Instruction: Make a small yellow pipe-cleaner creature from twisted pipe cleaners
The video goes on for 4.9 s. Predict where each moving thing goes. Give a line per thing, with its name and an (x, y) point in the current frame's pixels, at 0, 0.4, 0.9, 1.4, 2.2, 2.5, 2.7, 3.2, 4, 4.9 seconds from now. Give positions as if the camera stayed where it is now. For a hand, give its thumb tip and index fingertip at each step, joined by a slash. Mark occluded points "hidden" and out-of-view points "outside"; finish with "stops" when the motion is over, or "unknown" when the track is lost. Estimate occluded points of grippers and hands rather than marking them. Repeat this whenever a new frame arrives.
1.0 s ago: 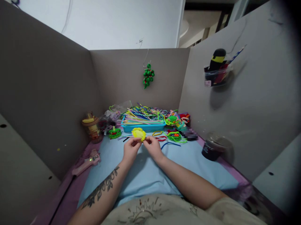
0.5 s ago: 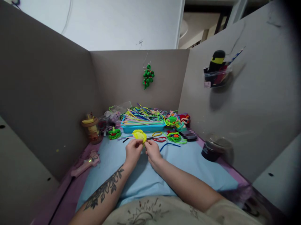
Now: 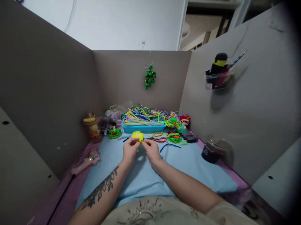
yellow pipe-cleaner creature head: (138, 136) (136, 138) (136, 136) (138, 134) (138, 135) (138, 135) (138, 137) (138, 134) (139, 139) (136, 143)
short twisted yellow pipe cleaner: (141, 141) (134, 147) (134, 148) (144, 143) (142, 141) (143, 144) (144, 146) (146, 151) hidden hidden
left hand: (140, 142)/(139, 140) (130, 140)/(130, 135) (130, 140)/(129, 134) (139, 141)/(137, 138) (141, 141)/(141, 138) (142, 142)/(142, 139) (142, 142)/(140, 138) (140, 142)/(140, 139) (139, 141)/(134, 138) (135, 141)/(135, 139)
right hand: (143, 142)/(143, 143) (138, 150)/(137, 149) (138, 151)/(137, 151) (142, 143)/(142, 141) (143, 142)/(144, 145) (145, 142)/(144, 144) (145, 141)/(143, 143) (144, 142)/(144, 146) (145, 142)/(143, 144) (143, 143)/(143, 137)

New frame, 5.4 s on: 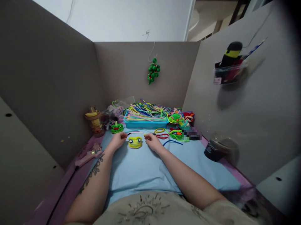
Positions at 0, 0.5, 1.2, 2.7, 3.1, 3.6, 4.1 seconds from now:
short twisted yellow pipe cleaner: hidden (149, 136) (148, 136) (135, 133) (138, 135) stops
left hand: (127, 141)/(128, 138) (133, 143)/(130, 143) (123, 130)/(122, 131) (134, 134)/(134, 133) (136, 136)/(137, 136) (138, 138)/(138, 136) (138, 138)/(138, 137)
right hand: (147, 141)/(144, 137) (144, 144)/(137, 143) (153, 138)/(153, 137) (137, 134)/(137, 134) (139, 136)/(140, 135) (137, 139)/(139, 137) (139, 137)/(139, 135)

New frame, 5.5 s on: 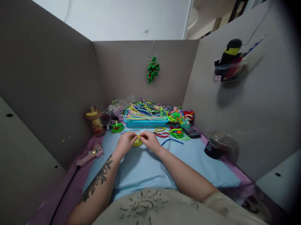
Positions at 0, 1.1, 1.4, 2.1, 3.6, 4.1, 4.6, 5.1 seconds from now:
short twisted yellow pipe cleaner: (139, 136) (138, 137) (139, 134) (138, 132) (122, 139) stops
long yellow pipe cleaner: hidden hidden hidden hidden hidden (139, 117) (129, 116) (113, 109)
left hand: (137, 137)/(138, 137) (139, 135)/(138, 135) (136, 136)/(134, 132) (134, 131)/(134, 130) (122, 127)/(120, 129) (121, 129)/(120, 131) (121, 130)/(120, 130) (124, 129)/(123, 130)
right hand: (140, 137)/(140, 138) (140, 137)/(137, 137) (145, 133)/(143, 133) (142, 133)/(141, 137) (136, 119)/(134, 119) (134, 120)/(132, 120) (122, 122)/(120, 122) (98, 124)/(92, 126)

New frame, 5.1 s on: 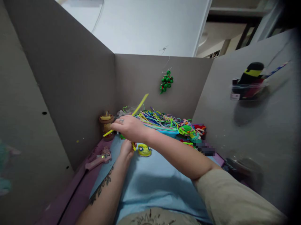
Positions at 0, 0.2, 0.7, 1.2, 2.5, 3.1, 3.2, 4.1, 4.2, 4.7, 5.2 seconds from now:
long yellow pipe cleaner: (132, 115) (151, 136) (138, 130) (134, 137) (133, 146) (132, 146) (133, 147) (125, 161) (125, 161) (125, 160) (128, 159)
left hand: (136, 136)/(135, 136) (141, 138)/(139, 134) (127, 129)/(127, 128) (146, 144)/(145, 140) (152, 146)/(150, 140) (152, 145)/(152, 146) (153, 146)/(153, 145) (154, 144)/(154, 150) (154, 145)/(154, 149) (155, 147)/(155, 149) (152, 148)/(153, 148)
right hand: (117, 128)/(111, 130) (144, 132)/(139, 131) (151, 135)/(151, 130) (166, 144)/(165, 141) (155, 147)/(153, 143) (156, 145)/(154, 143) (157, 146)/(154, 143) (156, 146)/(156, 148) stops

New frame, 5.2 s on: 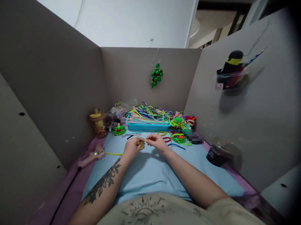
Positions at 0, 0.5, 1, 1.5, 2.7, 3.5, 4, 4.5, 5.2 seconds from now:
long yellow pipe cleaner: (120, 154) (120, 155) (120, 155) (119, 155) (120, 155) (121, 152) (120, 153) (120, 155) (127, 150)
thin pale rod: (142, 139) (142, 139) (143, 139) (143, 139) (144, 138) (144, 139) (143, 138) (143, 136) (150, 128)
left hand: (143, 142)/(144, 142) (143, 143)/(145, 144) (144, 144)/(146, 145) (145, 143)/(145, 144) (144, 140)/(145, 141) (145, 141)/(147, 141) (144, 140)/(145, 142) (147, 141)/(146, 142) (144, 141)/(144, 136)
right hand: (145, 141)/(147, 141) (146, 141)/(146, 142) (147, 141)/(147, 143) (148, 140)/(147, 140) (148, 140)/(146, 137) (147, 140)/(147, 140) (146, 140)/(147, 140) (148, 137)/(148, 140) (153, 133)/(152, 134)

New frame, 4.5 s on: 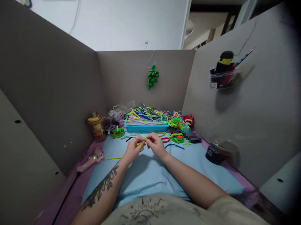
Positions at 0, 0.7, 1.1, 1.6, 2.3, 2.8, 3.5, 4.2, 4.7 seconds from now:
long yellow pipe cleaner: (119, 157) (126, 152) (142, 142) (141, 141) (142, 141) (144, 140) (143, 140) (142, 142) (141, 141)
thin pale rod: (142, 137) (148, 130) (140, 144) (143, 140) (143, 141) (140, 136) (145, 140) (143, 142) (141, 141)
left hand: (146, 142)/(145, 144) (142, 142)/(143, 138) (140, 141)/(144, 137) (144, 143)/(146, 143) (143, 140)/(145, 145) (142, 142)/(143, 141) (143, 140)/(144, 143) (141, 141)/(142, 141) (140, 143)/(142, 141)
right hand: (146, 139)/(146, 141) (151, 134)/(150, 135) (146, 144)/(143, 144) (148, 140)/(145, 139) (146, 142)/(144, 143) (146, 140)/(147, 144) (147, 140)/(147, 143) (145, 143)/(145, 143) (144, 143)/(145, 145)

